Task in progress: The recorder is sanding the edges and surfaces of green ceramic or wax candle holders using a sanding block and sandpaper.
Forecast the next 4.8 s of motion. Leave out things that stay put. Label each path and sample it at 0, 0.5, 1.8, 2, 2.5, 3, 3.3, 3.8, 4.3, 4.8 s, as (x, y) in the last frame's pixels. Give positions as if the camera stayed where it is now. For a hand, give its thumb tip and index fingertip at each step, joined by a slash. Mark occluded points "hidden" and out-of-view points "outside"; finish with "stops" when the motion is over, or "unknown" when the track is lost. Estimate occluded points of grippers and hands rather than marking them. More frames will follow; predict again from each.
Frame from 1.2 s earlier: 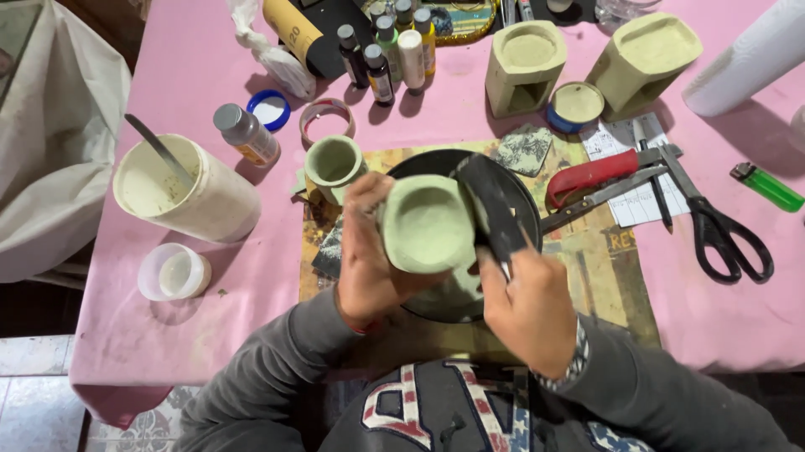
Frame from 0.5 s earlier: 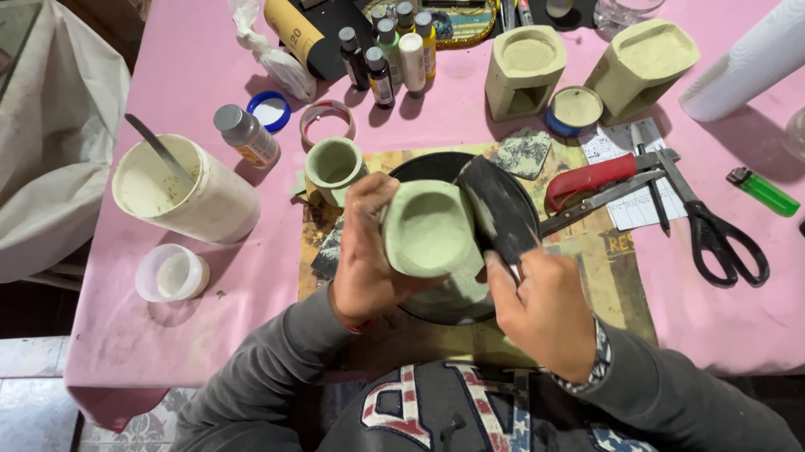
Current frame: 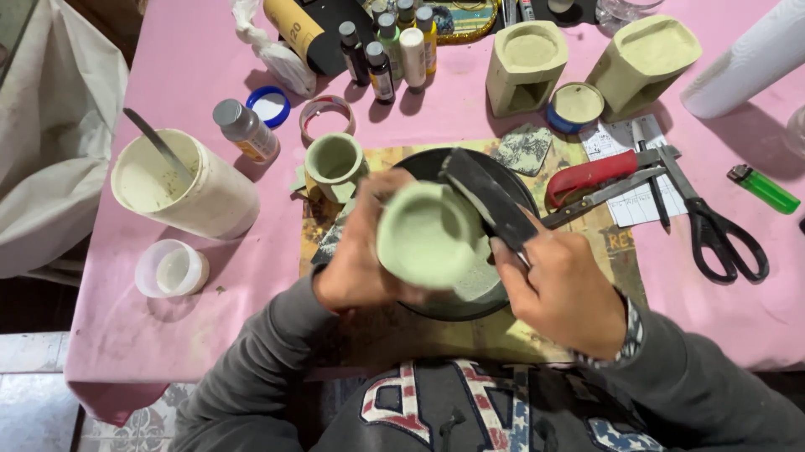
pale green square candle holder: (429, 236) (431, 249) (425, 222) (434, 232) (425, 219) (435, 232) (435, 232) (423, 240) (429, 247) (422, 236)
black sanding block: (489, 201) (495, 224) (495, 218) (487, 193) (501, 210) (498, 193) (497, 191) (493, 216) (487, 211) (503, 226)
left hand: (437, 292)/(404, 184) (430, 303)/(410, 193) (454, 271)/(396, 175) (456, 276)/(394, 182) (452, 263)/(388, 177) (455, 273)/(400, 188) (456, 273)/(397, 185) (427, 296)/(403, 188) (431, 304)/(412, 193) (432, 296)/(407, 190)
right hand: (497, 254)/(503, 244) (508, 275)/(507, 244) (489, 266)/(499, 258) (487, 254)/(510, 274) (491, 262)/(514, 289) (490, 246)/(513, 277) (489, 251)/(516, 282) (506, 274)/(507, 256) (504, 271)/(497, 217) (511, 279)/(503, 224)

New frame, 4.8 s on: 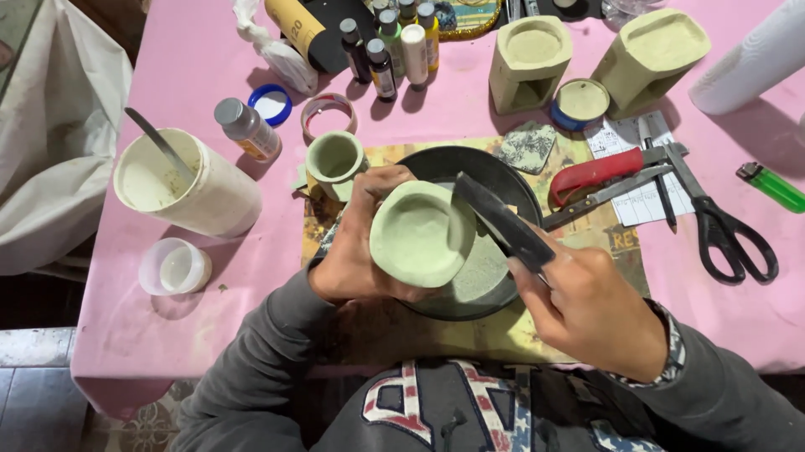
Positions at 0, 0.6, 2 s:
black sanding block: (503, 222) (501, 220) (523, 192)
left hand: (432, 294)/(406, 188) (433, 291)/(406, 186) (450, 286)/(392, 182)
right hand: (512, 277)/(503, 221) (507, 272)/(502, 228) (526, 244)/(520, 232)

